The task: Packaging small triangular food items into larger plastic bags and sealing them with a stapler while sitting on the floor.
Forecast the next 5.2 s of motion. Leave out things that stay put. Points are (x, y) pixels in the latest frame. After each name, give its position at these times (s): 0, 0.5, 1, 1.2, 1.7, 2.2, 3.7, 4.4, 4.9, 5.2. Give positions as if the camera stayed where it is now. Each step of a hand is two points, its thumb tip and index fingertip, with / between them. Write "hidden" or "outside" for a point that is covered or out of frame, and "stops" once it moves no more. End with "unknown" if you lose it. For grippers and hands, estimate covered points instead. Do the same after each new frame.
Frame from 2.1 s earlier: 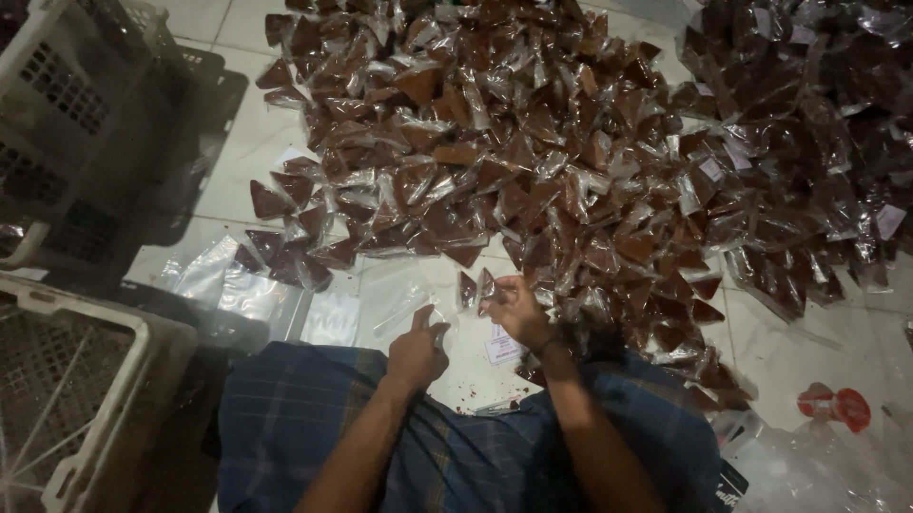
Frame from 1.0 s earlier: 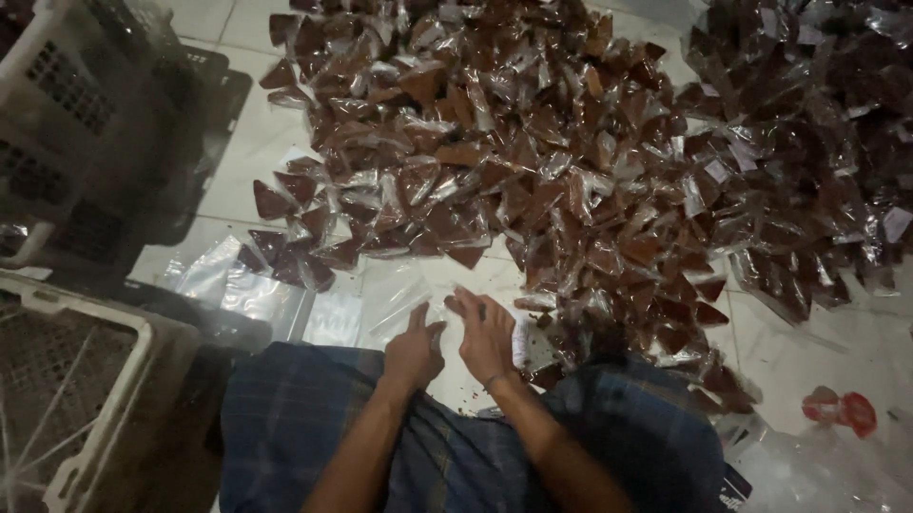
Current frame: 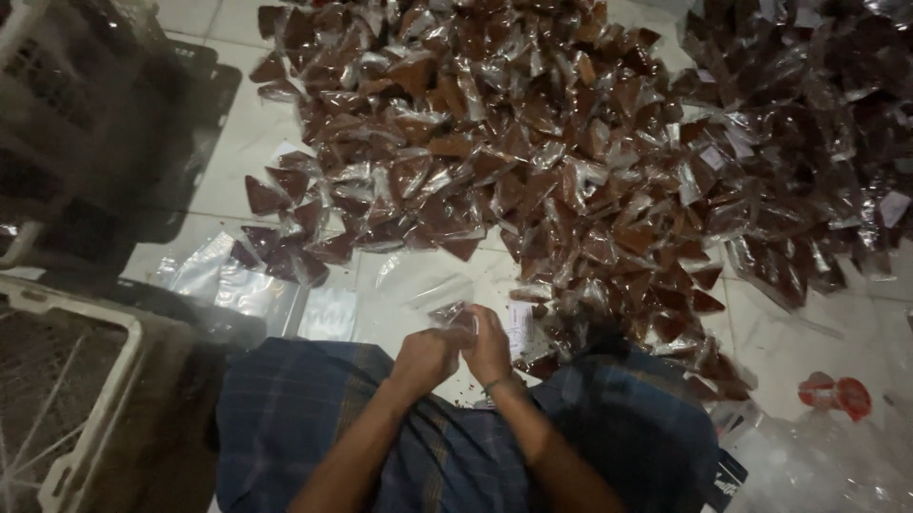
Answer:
wrapped brown triangular snack: hidden (539, 255) (469, 303) (455, 337) (436, 326) (462, 337) (464, 367) (453, 346) (455, 327) hidden
wrapped brown triangular snack: hidden hidden hidden (563, 232) (510, 277) (478, 334) (479, 369) (467, 356) hidden hidden
left hand: (460, 354)/(461, 350) (449, 350)/(450, 325) (475, 311)/(455, 285) (434, 299)/(453, 288) (406, 301)/(427, 288) (436, 299)/(458, 277) (435, 359)/(404, 317) (438, 350)/(401, 321) (457, 362)/(447, 300) (460, 346)/(462, 313)
right hand: (466, 339)/(466, 310) (525, 259)/(551, 245) (488, 310)/(482, 287) (549, 241)/(565, 214) (507, 294)/(518, 279) (480, 354)/(484, 318) (475, 392)/(483, 355) (456, 371)/(466, 339) (451, 345)/(449, 331) (463, 348)/(479, 312)

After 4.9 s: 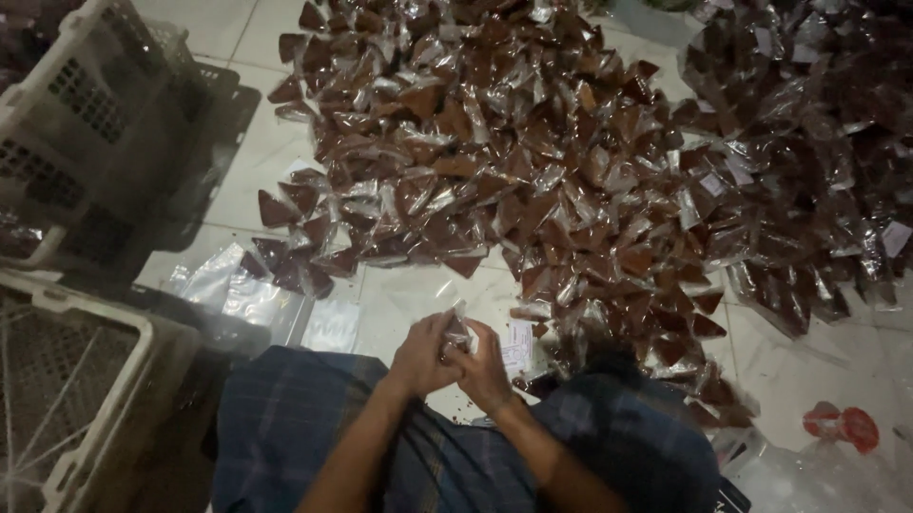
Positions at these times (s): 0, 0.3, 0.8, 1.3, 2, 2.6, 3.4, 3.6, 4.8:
clear plastic bag: (449, 321) (444, 311) (440, 317) (435, 302) (443, 308) (443, 308) (432, 289) (438, 288) (425, 296)
wrapped brown triangular snack: (529, 312) (529, 312) (529, 312) (533, 295) (444, 293) (445, 297) (478, 285) (499, 310) hidden
wrapped brown triangular snack: (464, 265) (464, 265) (464, 265) (464, 265) (468, 253) (492, 274) (488, 285) (508, 311) hidden
left hand: (457, 371)/(450, 309) (461, 355)/(463, 322) (473, 357)/(466, 367) (454, 333)/(448, 343) (435, 308)/(440, 298) (446, 309)/(438, 288) (450, 337)/(460, 311) (446, 356)/(453, 334) (442, 369)/(439, 333)
right hand: (452, 354)/(450, 340) (464, 357)/(481, 322) (465, 354)/(458, 314) (521, 302)/(514, 289) (475, 272)/(453, 255) (490, 289)/(487, 271) (481, 298)/(474, 281) (503, 323)/(513, 290) (464, 343)/(465, 309)

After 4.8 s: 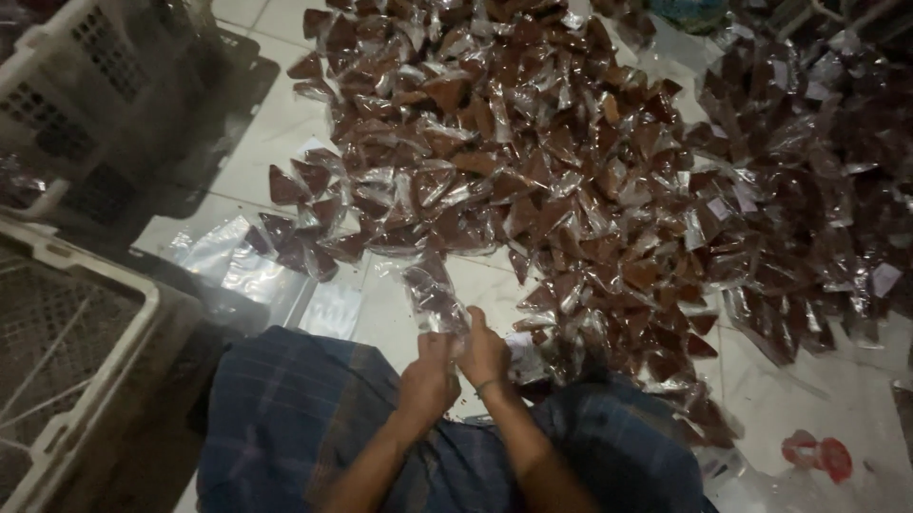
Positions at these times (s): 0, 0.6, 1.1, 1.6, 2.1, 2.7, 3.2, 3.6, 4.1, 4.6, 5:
wrapped brown triangular snack: hidden hidden (524, 259) (536, 247) (467, 317) (465, 314) (476, 310) (472, 318) (497, 343) (452, 364) hidden
wrapped brown triangular snack: hidden hidden hidden hidden hidden (541, 233) (490, 309) (482, 325) (509, 351) (464, 371) hidden
left hand: (446, 371)/(447, 335) (440, 367)/(424, 330) (445, 367)/(434, 325) (451, 367)/(436, 325) (489, 325)/(468, 289) (441, 297)/(457, 290) (462, 305)/(471, 292) (450, 300)/(469, 284) (468, 370)/(449, 325) (441, 378)/(411, 334) (447, 363)/(443, 334)
right hand: (468, 347)/(472, 313) (464, 356)/(464, 314) (441, 336)/(455, 299) (525, 262)/(531, 231) (535, 260)/(534, 249) (535, 242)/(540, 241) (488, 330)/(500, 311) (477, 343)/(481, 312) (503, 371)/(513, 357) (458, 385)/(468, 363) (448, 362)/(444, 345)

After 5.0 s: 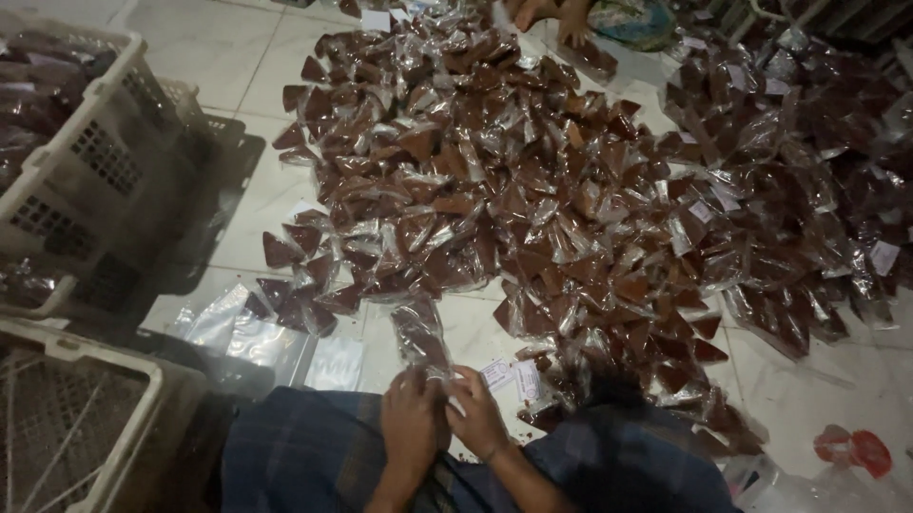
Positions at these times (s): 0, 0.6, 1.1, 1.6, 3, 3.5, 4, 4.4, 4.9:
clear plastic bag: (422, 342) (422, 344) (422, 341) (427, 344) (445, 369) stops
small white paper label: (496, 375) (489, 378) (479, 394) (472, 414) (457, 380) stops
left hand: (441, 404)/(434, 376) (445, 389)/(442, 377) (461, 397)/(459, 390) (453, 414)/(451, 413) (435, 347)/(422, 321) (434, 348)/(425, 323) (432, 353)/(428, 326) (430, 364)/(431, 332) (443, 375)/(434, 332)
right hand: (444, 403)/(438, 386) (495, 392)/(487, 355) (478, 409)/(474, 400) (479, 419)/(476, 417) (464, 391)/(469, 374) (451, 378)/(468, 378) (458, 380)/(468, 381) (454, 388)/(468, 378) (451, 382)/(467, 374)

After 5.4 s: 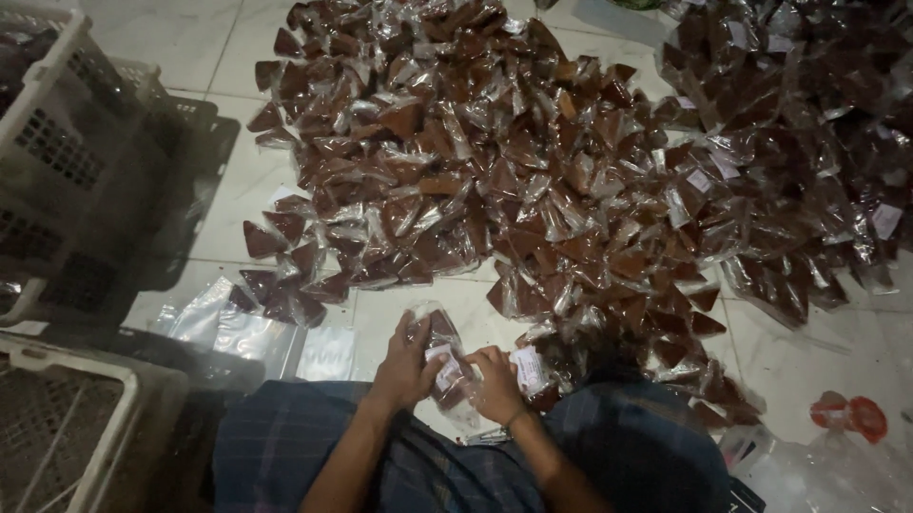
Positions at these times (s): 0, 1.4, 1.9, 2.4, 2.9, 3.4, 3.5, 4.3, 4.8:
clear plastic bag: (447, 363) (467, 351) (459, 349) (456, 334) (447, 331) (436, 332) (436, 331) (445, 328) (463, 313)
small white paper label: (445, 366) (453, 360) (449, 350) (447, 336) (446, 336) (443, 336) (443, 335) (442, 334) (450, 332)
left hand: (443, 357)/(427, 316) (441, 345)/(435, 313) (436, 328)/(427, 307) (429, 329)/(406, 307) (427, 326)/(406, 308) (423, 324)/(403, 305) (423, 325)/(403, 305) (448, 336)/(411, 305) (454, 346)/(433, 313)
right hand: (459, 384)/(465, 363) (450, 378)/(466, 355) (458, 365)/(467, 352) (493, 359)/(509, 363) (470, 347)/(467, 332) (463, 341)/(468, 337) (459, 341)/(464, 338) (462, 352)/(465, 352) (460, 373)/(461, 373)

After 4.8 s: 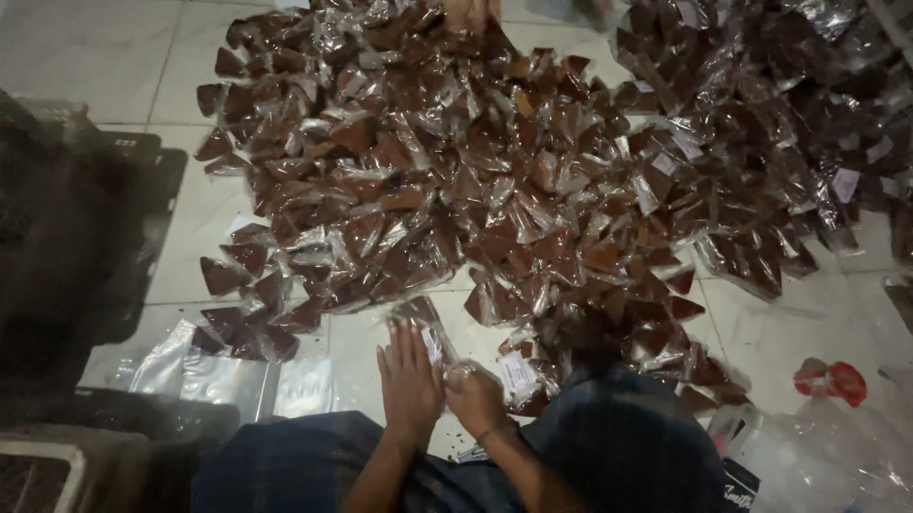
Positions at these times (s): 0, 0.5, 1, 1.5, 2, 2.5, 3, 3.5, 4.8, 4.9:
clear plastic bag: (428, 338) (434, 332) (413, 321) stops
small white paper label: (431, 345) (432, 334) (424, 333) (413, 332) stops
wrapped brown triangular snack: hidden (497, 273) (446, 337) (436, 354) (465, 274) hidden hidden hidden hidden hidden
wrapped brown triangular snack: hidden hidden hidden (571, 270) (595, 265) (453, 324) (443, 326) (435, 345) (443, 346) (443, 351)
wrapped brown triangular snack: hidden hidden hidden hidden hidden (492, 296) (491, 325) (469, 354) (468, 340) (457, 352)
left hand: (436, 359)/(412, 327) (449, 355)/(418, 315) (437, 347)/(430, 332) (422, 347)/(440, 340) (459, 269)/(458, 249) (425, 302)/(441, 300) (472, 336)/(453, 310) (401, 325)/(441, 307) (421, 330)/(455, 329) (427, 330)/(457, 316)
right hand: (445, 385)/(447, 385) (494, 282)/(496, 274) (462, 333)/(463, 326) (557, 287)/(563, 260) (561, 284)/(577, 263) (482, 333)/(479, 305) (478, 350)/(492, 304) (473, 362)/(471, 344) (462, 360)/(480, 319) (461, 367)/(461, 330)

